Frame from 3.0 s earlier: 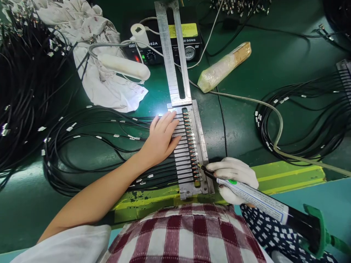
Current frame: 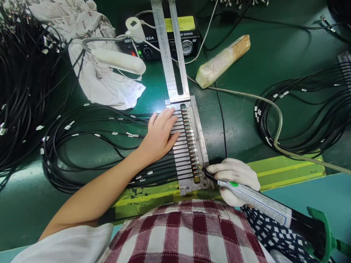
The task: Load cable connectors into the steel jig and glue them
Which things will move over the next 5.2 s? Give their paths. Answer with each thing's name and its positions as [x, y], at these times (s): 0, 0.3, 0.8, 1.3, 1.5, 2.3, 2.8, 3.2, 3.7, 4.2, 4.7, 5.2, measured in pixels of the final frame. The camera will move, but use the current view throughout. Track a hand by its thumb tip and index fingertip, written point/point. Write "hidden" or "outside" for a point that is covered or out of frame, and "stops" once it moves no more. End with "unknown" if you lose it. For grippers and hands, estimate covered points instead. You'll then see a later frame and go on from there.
glue dispensing syringe: [274, 210] [274, 209] [274, 207] [273, 206] [281, 219] [276, 218] [276, 218] [274, 215] [281, 227] [277, 222] stops
right hand: [217, 187]/[214, 179] [217, 187]/[215, 179] [219, 184]/[215, 178] [219, 183]/[215, 176] [223, 191]/[218, 183] [219, 192]/[216, 184] [219, 193]/[215, 185] [218, 191]/[214, 182] [223, 198]/[217, 190] [220, 197]/[216, 187] [222, 198]/[217, 191] [222, 196]/[218, 189]

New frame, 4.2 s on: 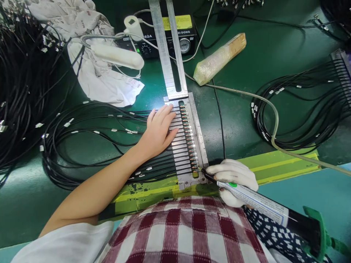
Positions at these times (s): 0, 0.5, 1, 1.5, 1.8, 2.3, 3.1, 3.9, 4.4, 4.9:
glue dispensing syringe: [272, 210] [274, 212] [274, 209] [274, 208] [277, 214] [275, 219] [276, 219] [280, 220] [311, 157] [322, 123]
tape-wrapped syringe sleeve: [219, 59] [219, 59] [219, 59] [219, 59] [219, 59] [219, 59] [219, 59] [219, 59] [219, 59] [237, 55]
right hand: [217, 189]/[213, 180] [219, 190]/[215, 183] [220, 188]/[215, 182] [220, 186]/[215, 178] [222, 189]/[217, 181] [220, 194]/[215, 186] [220, 196]/[216, 187] [224, 194]/[218, 186] [314, 151]/[287, 148] outside/[317, 109]

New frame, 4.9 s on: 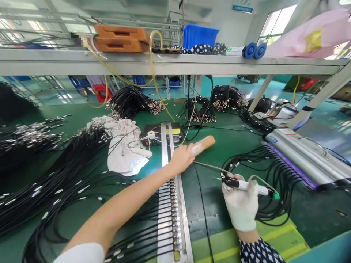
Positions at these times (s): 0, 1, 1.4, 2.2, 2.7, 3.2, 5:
glue dispensing syringe: [252, 188] [205, 170] [206, 135] [196, 131] stops
tape-wrapped syringe sleeve: [201, 146] [168, 207] [198, 168] [198, 156] [199, 150] stops
hinged steel jig: [173, 212] [173, 212] [173, 212] [181, 200] [159, 211] [177, 209] [256, 205]
looped bundle of black cables: [93, 208] [93, 208] [93, 208] [93, 208] [93, 208] [93, 208] [150, 217]
left hand: [193, 157]/[193, 146] [154, 235]/[158, 205] [165, 196]/[165, 178] [161, 187]/[159, 175] [161, 188]/[158, 175] [146, 213]/[151, 202] unknown
right hand: [256, 181]/[239, 178] [195, 175]/[181, 172] [191, 159]/[194, 156] [165, 128]/[169, 122] [158, 134]/[161, 131] outside [293, 242]/[280, 224]

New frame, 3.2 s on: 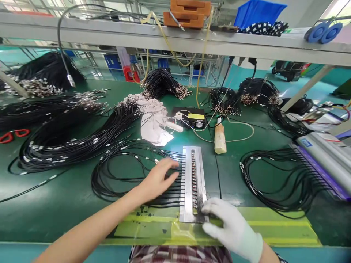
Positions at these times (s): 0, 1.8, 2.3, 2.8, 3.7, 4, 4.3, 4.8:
hinged steel jig: [193, 183] [275, 195] [294, 146] [265, 131] [258, 131] stops
looped bundle of black cables: [129, 172] [174, 179] [235, 146] [234, 138] stops
silver UV curing lamp: [331, 161] [331, 161] [331, 161] [331, 161] [316, 147] [278, 130] [269, 124] [269, 123]
right hand: [203, 224]/[202, 217] [308, 231]/[297, 215] [316, 151]/[309, 152] [272, 137]/[271, 140] [325, 136]/[326, 134] [287, 117]/[289, 119] [274, 112]/[277, 113] [274, 113]/[275, 112]

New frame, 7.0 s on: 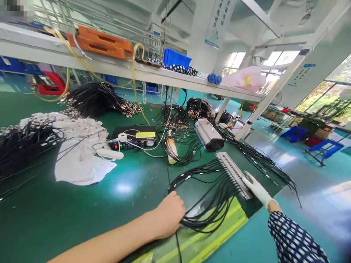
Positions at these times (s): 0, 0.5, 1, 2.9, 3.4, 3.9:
hinged steel jig: [234, 175] [212, 204] [159, 215] hidden [139, 220] [144, 216]
looped bundle of black cables: [197, 196] [131, 252] outside outside outside outside
left hand: [179, 223]/[177, 220] outside unknown
right hand: [241, 180]/[242, 174] [219, 232]/[222, 200] [162, 234]/[166, 224] unknown

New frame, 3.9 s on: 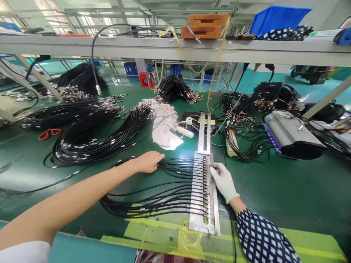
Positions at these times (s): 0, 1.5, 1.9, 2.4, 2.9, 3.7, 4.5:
looped bundle of black cables: [144, 186] [142, 187] [136, 188] [139, 186] [141, 180] [139, 167] [140, 168]
left hand: [155, 165]/[160, 163] [159, 167]/[159, 160] [163, 213]/[163, 207] [181, 195]/[170, 205] [172, 188]/[160, 197] [172, 178]/[171, 162] [170, 184]/[172, 169]

